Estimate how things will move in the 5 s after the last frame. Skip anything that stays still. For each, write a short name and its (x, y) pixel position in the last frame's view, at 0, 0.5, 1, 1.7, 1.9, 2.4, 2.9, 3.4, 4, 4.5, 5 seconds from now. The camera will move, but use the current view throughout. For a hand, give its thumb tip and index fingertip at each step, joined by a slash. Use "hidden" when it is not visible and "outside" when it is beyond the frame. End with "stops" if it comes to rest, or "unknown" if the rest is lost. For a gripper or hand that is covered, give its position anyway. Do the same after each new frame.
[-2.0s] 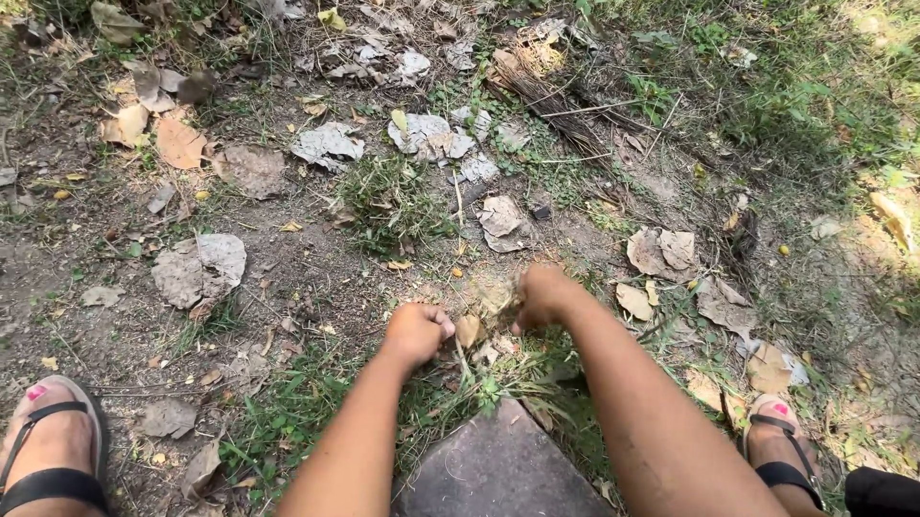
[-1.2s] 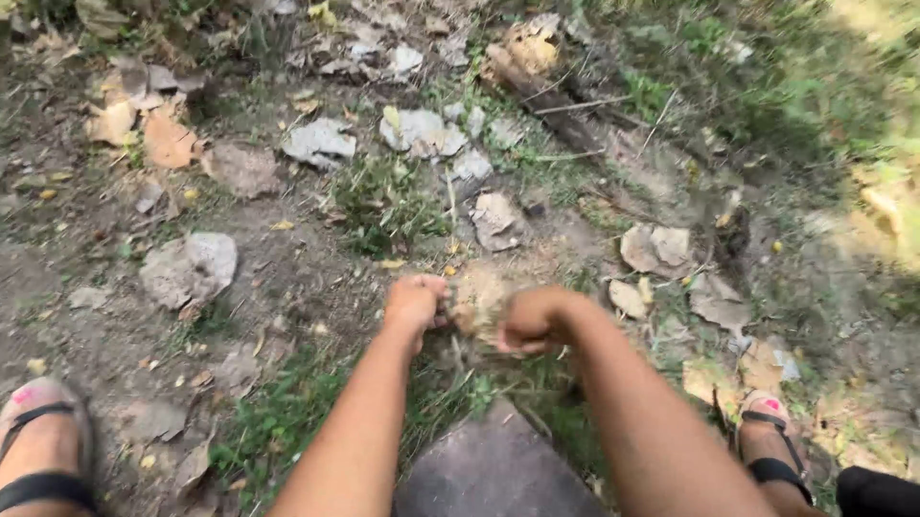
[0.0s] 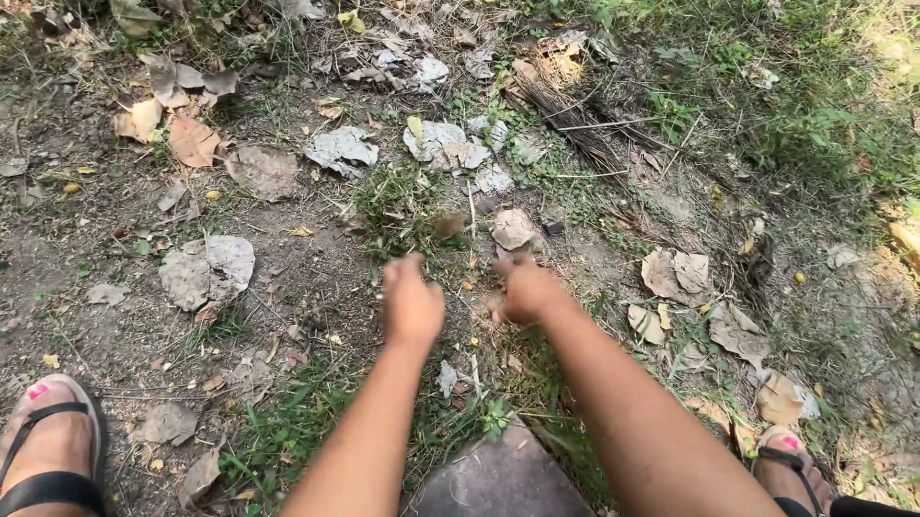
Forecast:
small curled brown leaf: (448, 225) (468, 249) stops
small tuft of grass and weeds: hidden hidden hidden hidden hidden (502, 386) (501, 386) (514, 335) (474, 295) (467, 330) (469, 344)
left hand: (428, 282)/(404, 251) (483, 331)/(478, 320) (509, 348)/(503, 303) (519, 363)/(506, 332) (512, 341)/(496, 334) (514, 327)/(517, 335) (510, 373)/(520, 361) (503, 354)/(495, 346) (464, 304)/(470, 289) (466, 314)/(463, 314) (476, 324)/(471, 328)
right hand: (497, 311)/(493, 253) (490, 287)/(476, 253) (512, 354)/(523, 345) (539, 297)/(536, 305) (564, 227)/(567, 203) (531, 312)/(528, 323) (547, 399)/(526, 373) (517, 344)/(519, 335) (489, 293)/(486, 293) (471, 376)/(476, 368) (482, 348)/(485, 350)

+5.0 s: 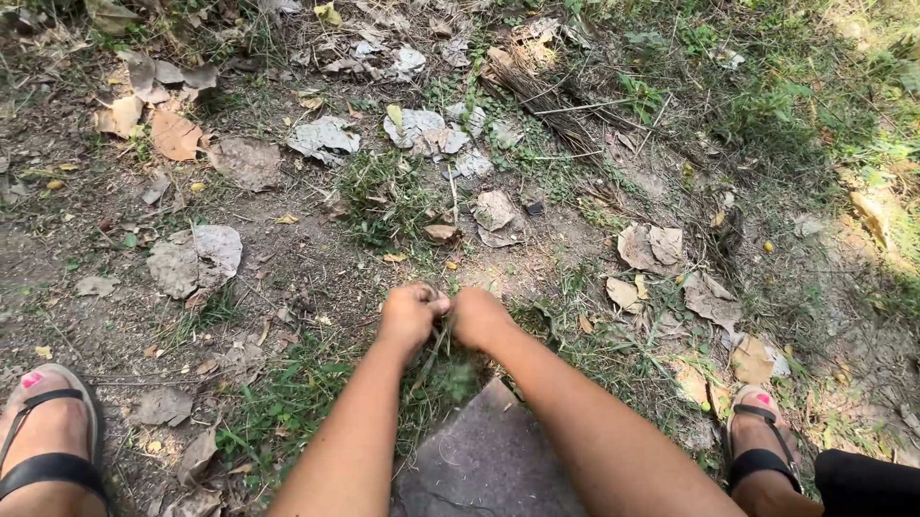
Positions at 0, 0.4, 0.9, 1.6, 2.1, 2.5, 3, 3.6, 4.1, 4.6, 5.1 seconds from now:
small tuft of grass and weeds: (441, 323) (441, 293) (429, 270) (403, 188) (407, 203) (385, 204) hidden hidden hidden hidden hidden
left hand: (448, 304)/(443, 308) (438, 264)/(438, 264) (428, 252)/(430, 253) (397, 167)/(402, 166) (401, 196)/(386, 202) (423, 289)/(403, 296) (417, 308)/(413, 313) (423, 258)/(429, 253) (418, 295)/(428, 295) (450, 348)/(456, 340) (449, 348)/(449, 346)
right hand: (455, 326)/(458, 329) (452, 287)/(459, 283) (452, 313)/(432, 290) (423, 194)/(415, 189) (432, 204)/(431, 195) (428, 318)/(434, 309) (428, 309)/(429, 313) (422, 265)/(417, 258) (457, 407)/(469, 374) (489, 359)/(481, 356) (461, 344)/(468, 347)

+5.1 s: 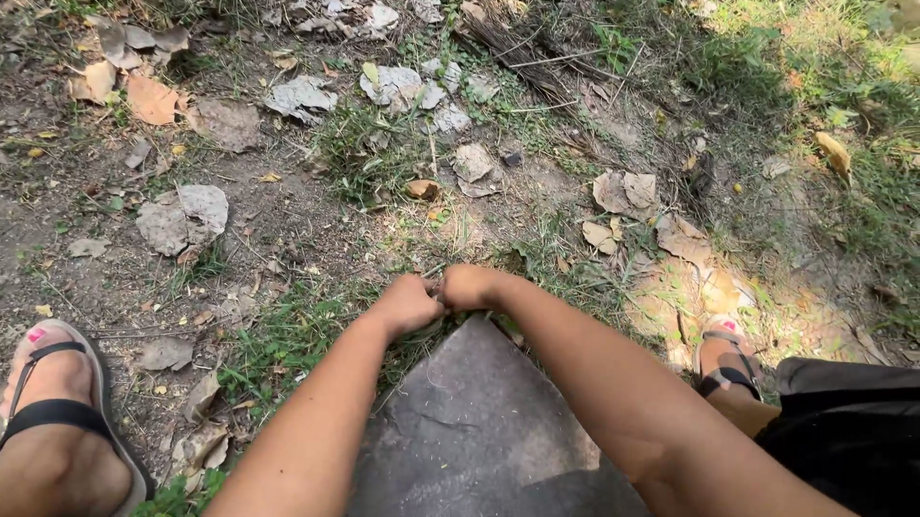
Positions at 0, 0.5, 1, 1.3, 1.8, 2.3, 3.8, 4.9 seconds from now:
bunch of leafy green weeds: (434, 290) (444, 263) (391, 228) (384, 268) (368, 293) (359, 287) (357, 299) (343, 234)
left hand: (437, 308)/(438, 306) (448, 265)/(449, 272) (403, 261)/(397, 208) (392, 261)/(399, 255) (354, 251)/(363, 254) (353, 250)/(364, 253) (367, 287)/(373, 296) (362, 250)/(367, 260)
right hand: (450, 304)/(456, 307) (426, 206)/(429, 229) (389, 240)/(401, 250) (386, 260)/(392, 265) (383, 325)/(387, 312) (363, 329)/(377, 338) (374, 342)/(379, 337) (365, 249)/(356, 242)

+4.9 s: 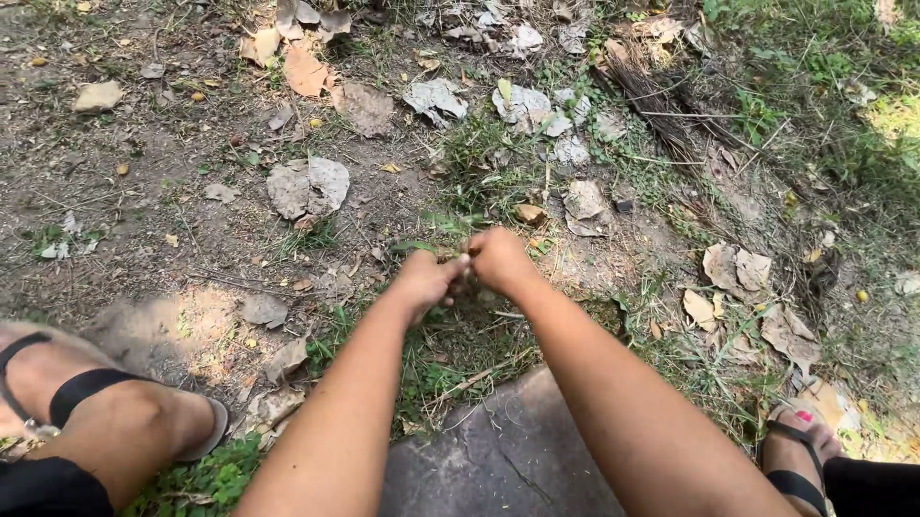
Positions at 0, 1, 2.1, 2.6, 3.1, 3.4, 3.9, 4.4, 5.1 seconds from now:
bunch of leafy green weeds: (453, 241) (424, 240) (450, 263) (420, 234) (389, 255) (409, 267) (376, 277) (386, 283) (454, 208)
left hand: (468, 261)/(468, 271) (431, 246)/(426, 246) (449, 291)/(447, 287) (412, 249)/(405, 255) (382, 281)/(374, 278) (388, 312)/(393, 303) (382, 332)/(380, 312) (398, 350)/(391, 323) (453, 251)/(455, 234)
right hand: (469, 260)/(461, 251) (436, 292)/(430, 298) (456, 331)/(459, 324) (437, 330)/(444, 315) (400, 300)/(408, 291) (415, 297)/(416, 311) (380, 303)/(397, 307) (391, 311)/(400, 315) (452, 241)/(438, 232)

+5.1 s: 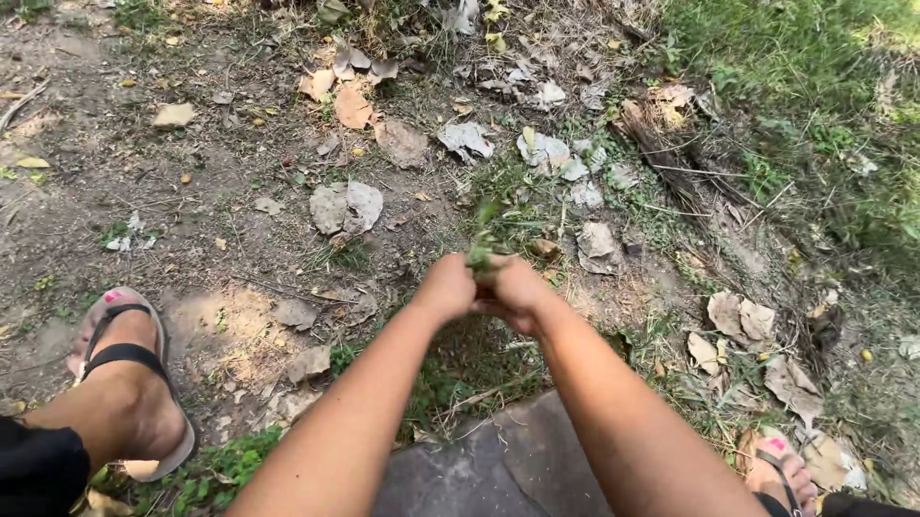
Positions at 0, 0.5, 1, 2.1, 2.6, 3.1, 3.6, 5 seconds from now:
bunch of leafy green weeds: (482, 247) (470, 230) (516, 198) (519, 205) stops
left hand: (476, 287)/(479, 272) (474, 255)/(481, 250) (458, 248)/(455, 235) (427, 314)/(423, 310) (419, 354)/(416, 342) (426, 323)/(428, 331) (453, 263)/(454, 272) (396, 352)/(400, 320)
right hand: (477, 277)/(464, 268) (464, 265)/(454, 265) (526, 215)/(531, 202) (468, 283)/(460, 267) (426, 332)/(431, 338) (440, 305)/(430, 317) (463, 257)/(457, 259) (395, 343)/(407, 347)

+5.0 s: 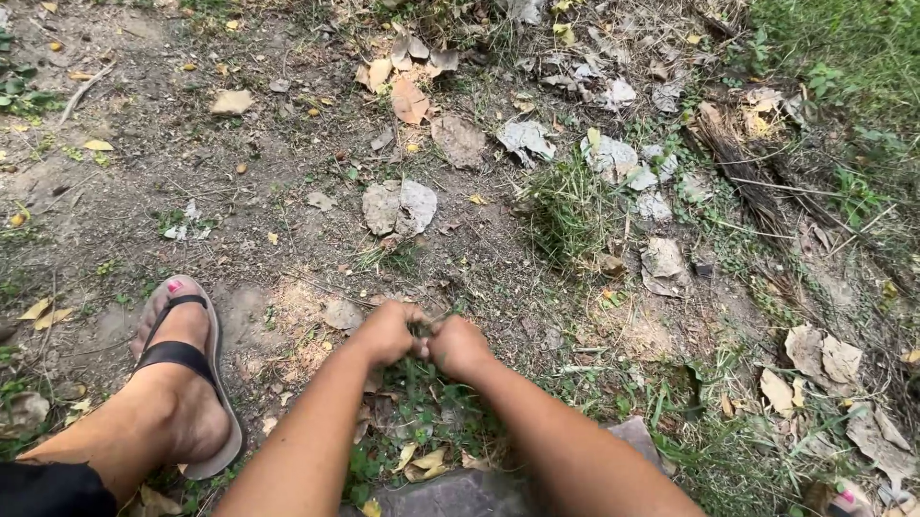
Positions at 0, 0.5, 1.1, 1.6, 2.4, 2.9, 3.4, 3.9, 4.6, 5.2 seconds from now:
handful of thin grass stems: (425, 327) (410, 330) (370, 368) (382, 353) (437, 318) (383, 360) (362, 355) (363, 369) (403, 360) (443, 304)
gray-brown dry leaf: hidden hidden (332, 384) (332, 384) (332, 384) (332, 384) (332, 384) (332, 384) (435, 365) (451, 334)
left hand: (425, 349)/(430, 317) (413, 327)/(419, 319) (354, 365)/(367, 356) (382, 364)/(383, 347) (435, 320)/(440, 304) (360, 365)/(365, 358) (350, 347)/(354, 344) (357, 350)/(359, 343) (402, 336)/(401, 336) (428, 312)/(435, 310)
right hand: (424, 340)/(436, 344) (420, 389)/(410, 354) (391, 377)/(372, 366) (391, 349)/(394, 345) (441, 315)/(446, 309) (405, 378)/(392, 349) (372, 372)/(382, 367) (387, 378)/(372, 372) (472, 346)/(474, 355) (460, 316)/(456, 304)

